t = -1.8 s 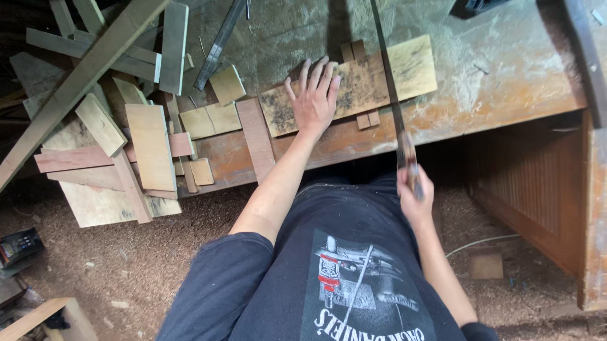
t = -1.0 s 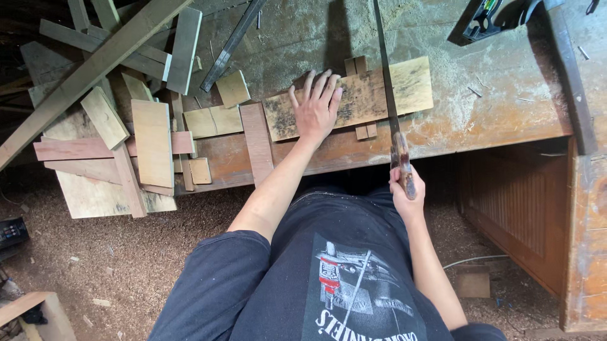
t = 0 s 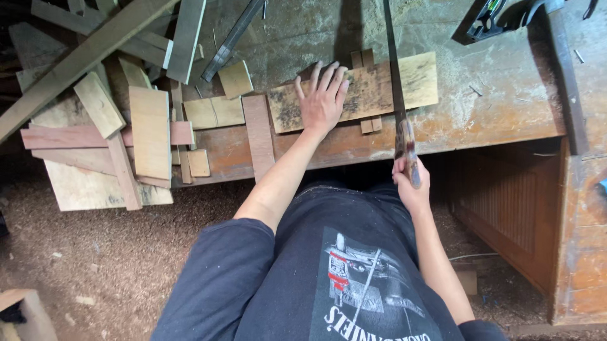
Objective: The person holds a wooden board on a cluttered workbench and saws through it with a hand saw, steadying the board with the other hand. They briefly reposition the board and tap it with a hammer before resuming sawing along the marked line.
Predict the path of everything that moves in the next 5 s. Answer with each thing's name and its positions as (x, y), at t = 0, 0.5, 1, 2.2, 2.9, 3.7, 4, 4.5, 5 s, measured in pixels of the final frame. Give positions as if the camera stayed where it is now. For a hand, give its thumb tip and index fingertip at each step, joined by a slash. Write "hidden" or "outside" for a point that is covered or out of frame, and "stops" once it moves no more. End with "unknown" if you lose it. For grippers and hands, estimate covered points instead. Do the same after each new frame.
hand saw with wooden handle: (397, 93) (397, 103) (397, 120) (398, 105) (397, 125) (394, 91) (400, 138) (399, 131) (394, 119)
right hand: (395, 181)/(401, 174) (397, 187)/(401, 184) (394, 201)/(400, 196) (399, 187)/(403, 185) (397, 206)/(401, 203) (393, 174)/(397, 172) (403, 211)/(405, 207) (404, 207)/(406, 203) (396, 196)/(399, 194)

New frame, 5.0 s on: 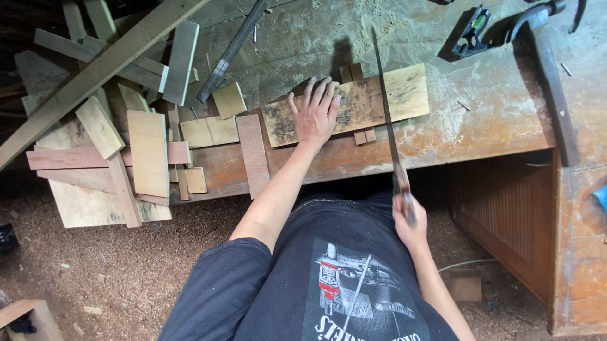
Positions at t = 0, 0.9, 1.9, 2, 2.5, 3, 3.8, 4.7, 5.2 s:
hand saw with wooden handle: (391, 133) (389, 124) (398, 130) (397, 115) (397, 114) (399, 113) (394, 136) (394, 129) (392, 112)
pale wooden board with dark stains: (346, 106) (347, 105) (355, 111) (354, 105) (354, 101) (356, 99) (347, 97) (344, 90) (341, 87)
left hand: (337, 98)/(333, 81) (339, 98)/(335, 80) (368, 139)/(341, 80) (370, 139)/(338, 79) (369, 132)/(337, 77) (371, 129)/(338, 74) (362, 124)/(328, 71) (362, 115)/(323, 65) (360, 112)/(319, 64)
right hand: (395, 209)/(398, 208) (396, 205)/(399, 204) (393, 210)/(398, 205) (395, 199)/(400, 194) (403, 198)/(406, 195) (402, 190)/(405, 189) (403, 210)/(405, 208) (414, 204)/(415, 201) (409, 190)/(414, 187)

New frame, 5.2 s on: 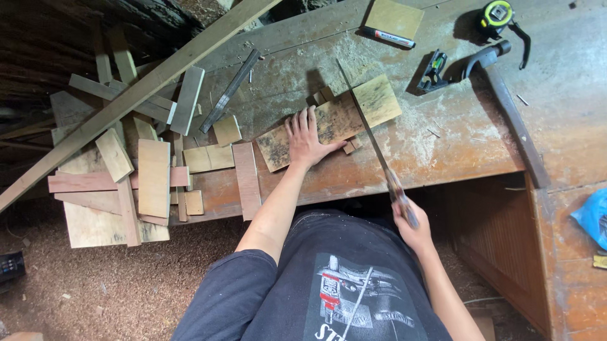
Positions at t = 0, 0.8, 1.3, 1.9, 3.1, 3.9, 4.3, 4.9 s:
hand saw with wooden handle: (375, 145) (366, 124) (368, 125) (381, 137) (378, 138) (374, 142) (375, 136) (374, 136)
pale wooden board with dark stains: (328, 123) (330, 124) (331, 127) (343, 138) (340, 129) stops
left hand: (346, 145)/(309, 105) (345, 148)/(310, 107) (348, 148)/(313, 106) (354, 164)/(327, 116) (364, 165)/(366, 160) (362, 154)/(335, 111) (363, 153)/(338, 107) (363, 150)/(338, 104)
right hand: (394, 216)/(397, 214) (384, 196)/(387, 194) (388, 197)/(390, 194) (387, 210)/(391, 205) (395, 207)/(395, 201) (377, 194)/(385, 200) (383, 196)/(390, 204) (383, 199)/(392, 206)

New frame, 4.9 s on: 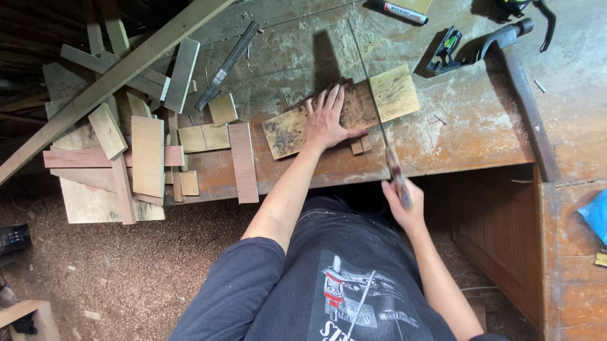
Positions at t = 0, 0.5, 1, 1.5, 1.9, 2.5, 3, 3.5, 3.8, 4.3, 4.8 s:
hand saw with wooden handle: (378, 119) (383, 126) (391, 149) (394, 160) (388, 142) (387, 141) (383, 133) (381, 131) (387, 151) stops
right hand: (384, 186)/(393, 194) (391, 191)/(399, 200) (398, 213)/(406, 222) (400, 217)/(409, 224) (394, 208)/(402, 216) (395, 205)/(403, 214) (391, 198)/(399, 205) (388, 194)/(397, 203) (393, 215)/(401, 222) stops

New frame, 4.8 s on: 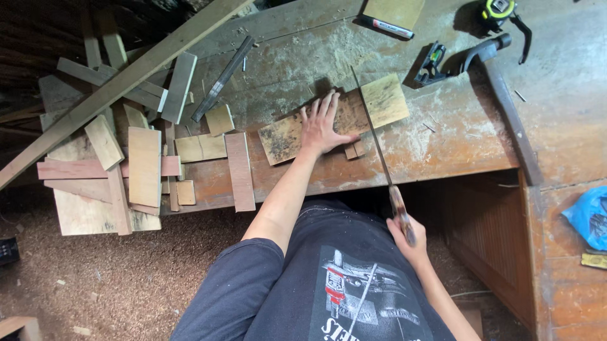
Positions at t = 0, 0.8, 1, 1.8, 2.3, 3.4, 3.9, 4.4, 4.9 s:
hand saw with wooden handle: (381, 157) (373, 122) (383, 158) (376, 125) (376, 129) (381, 129) (389, 159) (371, 124) (388, 170)
right hand: (387, 217)/(395, 224) (383, 188)/(392, 195) (394, 219)/(401, 226) (386, 192)/(396, 199) (387, 197)/(396, 204) (398, 191)/(408, 197) (400, 221)/(409, 228) (377, 188)/(387, 196) (399, 231)/(407, 240)

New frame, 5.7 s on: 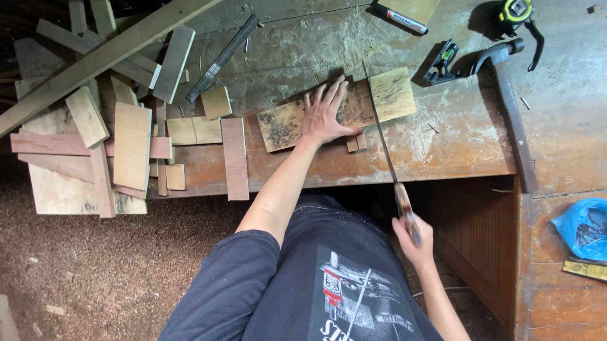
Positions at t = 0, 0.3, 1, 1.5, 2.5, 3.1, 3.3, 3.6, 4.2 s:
hand saw with wooden handle: (388, 156) (378, 124) (377, 110) (388, 163) (376, 110) (387, 145) (377, 108) (392, 160) (380, 117)
right hand: (393, 221)/(401, 230) (382, 190)/(389, 198) (379, 175)/(386, 183) (393, 227)/(400, 236) (379, 176)/(386, 182) (389, 210)/(397, 217) (380, 178)/(387, 184) (400, 227)/(409, 235) (387, 187)/(395, 191)

